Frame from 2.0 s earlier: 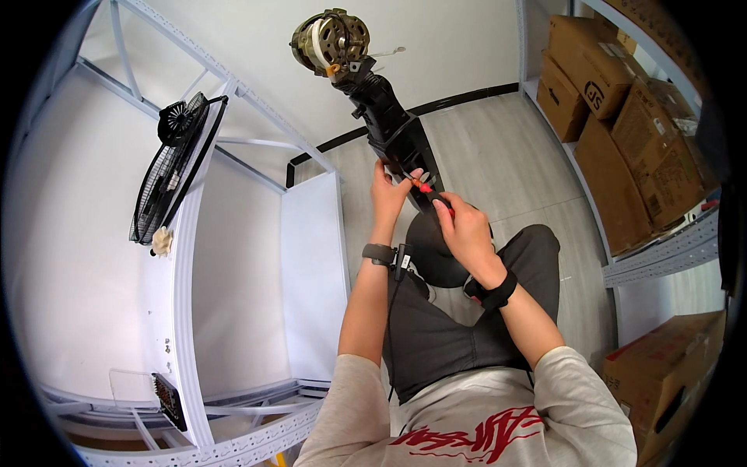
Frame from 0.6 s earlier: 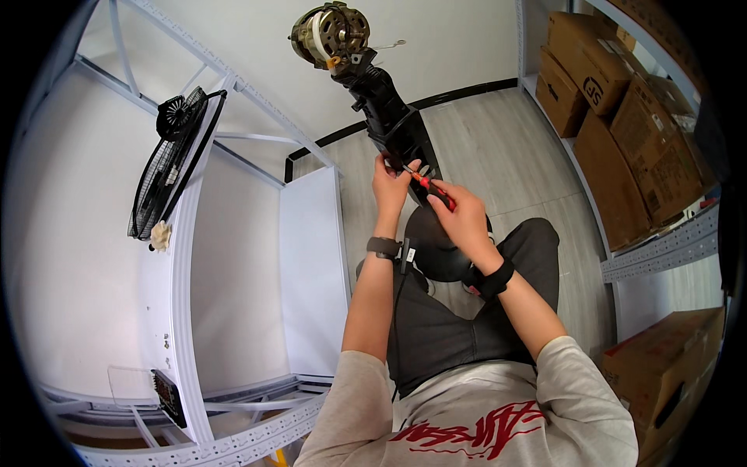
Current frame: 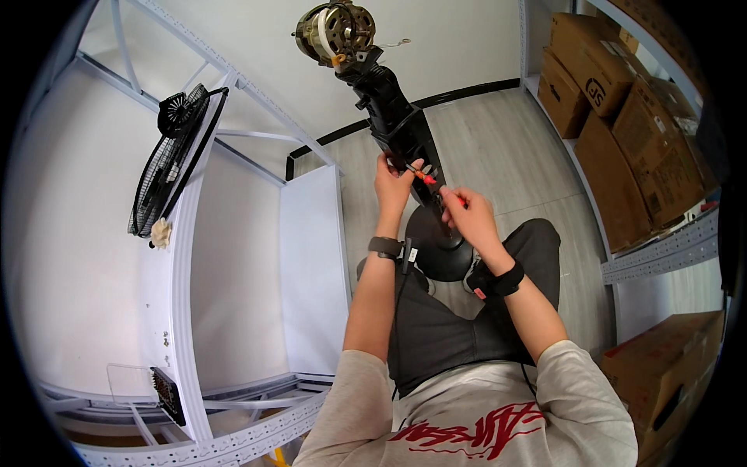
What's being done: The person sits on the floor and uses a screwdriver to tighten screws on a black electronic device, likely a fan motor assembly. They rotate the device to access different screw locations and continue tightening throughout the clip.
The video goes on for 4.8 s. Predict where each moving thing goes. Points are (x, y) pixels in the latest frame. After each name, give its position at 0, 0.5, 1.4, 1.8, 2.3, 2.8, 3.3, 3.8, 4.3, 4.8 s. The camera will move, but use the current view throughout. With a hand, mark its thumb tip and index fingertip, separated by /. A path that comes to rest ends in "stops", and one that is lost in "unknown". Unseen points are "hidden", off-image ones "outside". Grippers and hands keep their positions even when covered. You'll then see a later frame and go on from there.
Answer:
red and black screwdriver: (434, 183) (433, 183) (435, 183) (434, 184) (435, 184) (436, 185) (447, 192) (470, 173) (457, 157) (455, 154)
left hand: (421, 160)/(397, 156) (420, 160)/(395, 156) (421, 161)/(396, 156) (421, 160)/(396, 156) (419, 161)/(395, 153) (419, 164)/(395, 157) (397, 169)/(412, 178) (387, 176)/(397, 179) (383, 170)/(383, 159) (421, 159)/(397, 151)
right hand: (443, 191)/(446, 200) (448, 188)/(454, 186) (451, 189)/(455, 181) (448, 195)/(456, 183) (448, 198)/(455, 185) (449, 197)/(453, 186) (460, 206)/(463, 197) (481, 187)/(485, 179) (468, 170)/(472, 161) (468, 166)/(472, 158)

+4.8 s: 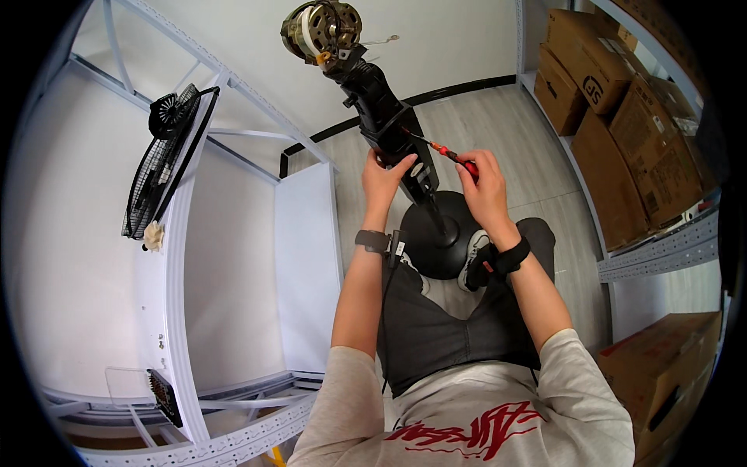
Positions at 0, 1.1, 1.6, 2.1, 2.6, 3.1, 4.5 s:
right hand: (462, 166)/(465, 157) (458, 163)/(460, 165) (455, 162)/(447, 165) (460, 164)/(445, 173) (471, 154)/(456, 162) (456, 170)/(466, 173) (456, 169)/(462, 162)

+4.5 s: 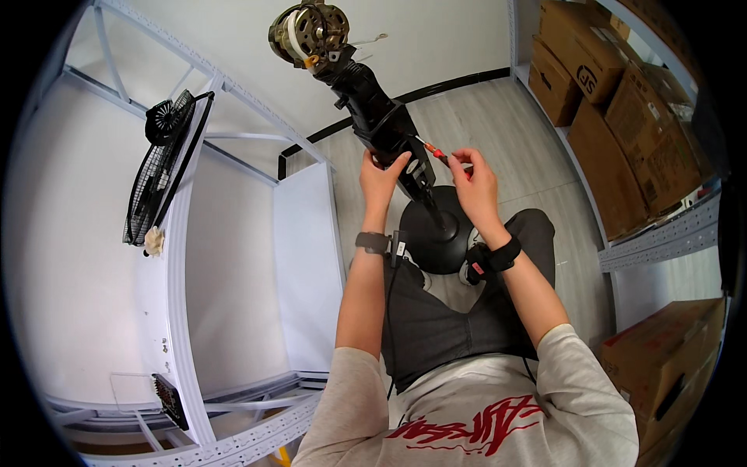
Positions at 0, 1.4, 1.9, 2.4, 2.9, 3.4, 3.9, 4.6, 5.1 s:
red and black screwdriver: (442, 156) (435, 201) stops
left hand: (406, 156)/(384, 149) (389, 200)/(395, 194) (411, 195)/(393, 179) (418, 185)/(404, 175) stops
right hand: (450, 163)/(455, 156) (442, 204)/(446, 201) (432, 206)/(434, 201) (440, 202)/(437, 205) (432, 206)/(434, 196) stops

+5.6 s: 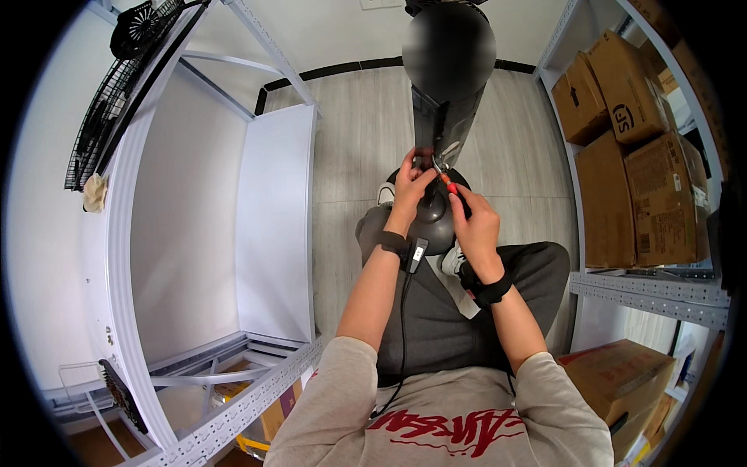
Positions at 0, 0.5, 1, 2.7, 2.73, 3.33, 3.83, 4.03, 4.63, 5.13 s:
red and black screwdriver: (453, 190) (454, 191) (453, 192) (481, 171) stops
right hand: (455, 197)/(459, 186) (457, 195)/(459, 186) (455, 198)/(459, 187) (491, 172)/(480, 172) (492, 171)/(480, 172) (496, 171)/(478, 173) (487, 175)/(479, 181) (489, 180)/(481, 188) (482, 171)/(482, 185) (482, 173)/(481, 188)

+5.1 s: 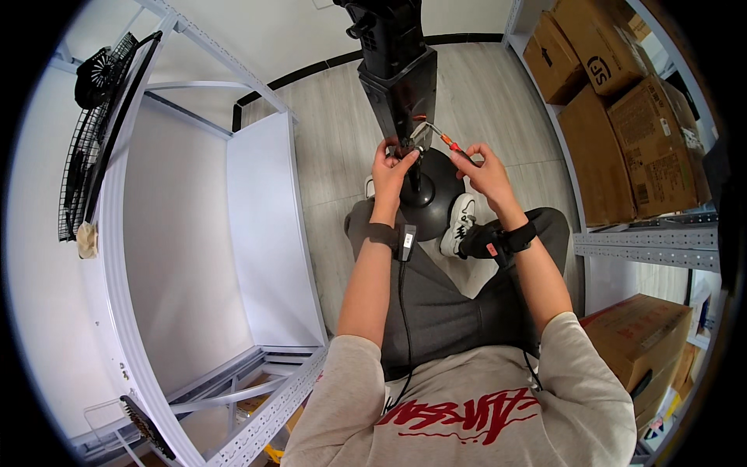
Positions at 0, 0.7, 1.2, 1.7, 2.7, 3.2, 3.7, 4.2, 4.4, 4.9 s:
red and black screwdriver: (458, 149) (459, 150) (460, 148) (458, 150) (465, 158) (450, 195) (449, 184) (437, 172) stops
left hand: (417, 153)/(400, 140) (417, 152)/(396, 137) (418, 152)/(402, 140) (416, 153)/(399, 139) (407, 160)/(394, 160) (415, 158)/(426, 172) (387, 158)/(398, 162) (380, 153)/(390, 148) (385, 153)/(391, 143) (392, 154)/(391, 139)
right hand: (461, 149)/(462, 164) (455, 150)/(461, 154) (457, 151)/(458, 155) (458, 149)/(461, 158) (460, 166)/(470, 161) (449, 204)/(459, 197) (449, 194)/(460, 185) (436, 181)/(448, 173) stops

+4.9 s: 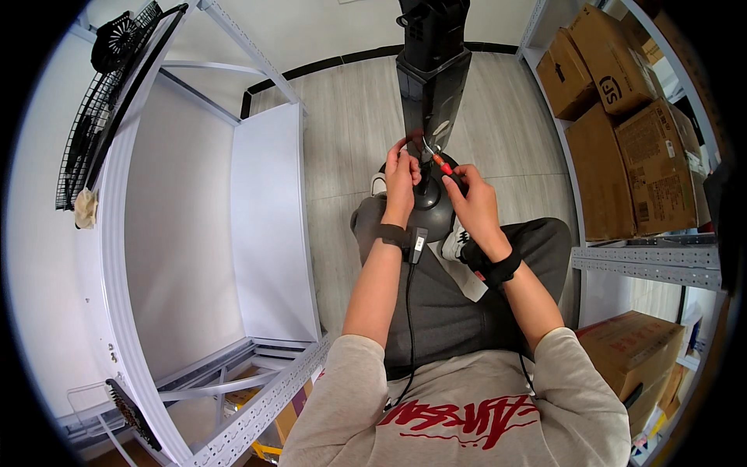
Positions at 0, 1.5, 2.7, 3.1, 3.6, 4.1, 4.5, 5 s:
right hand: (447, 179)/(458, 173) (444, 181)/(454, 176) (447, 180)/(457, 175) (446, 179)/(457, 174) (444, 181)/(454, 175) (448, 178)/(457, 173) (447, 178)/(458, 171) (447, 169)/(441, 182)

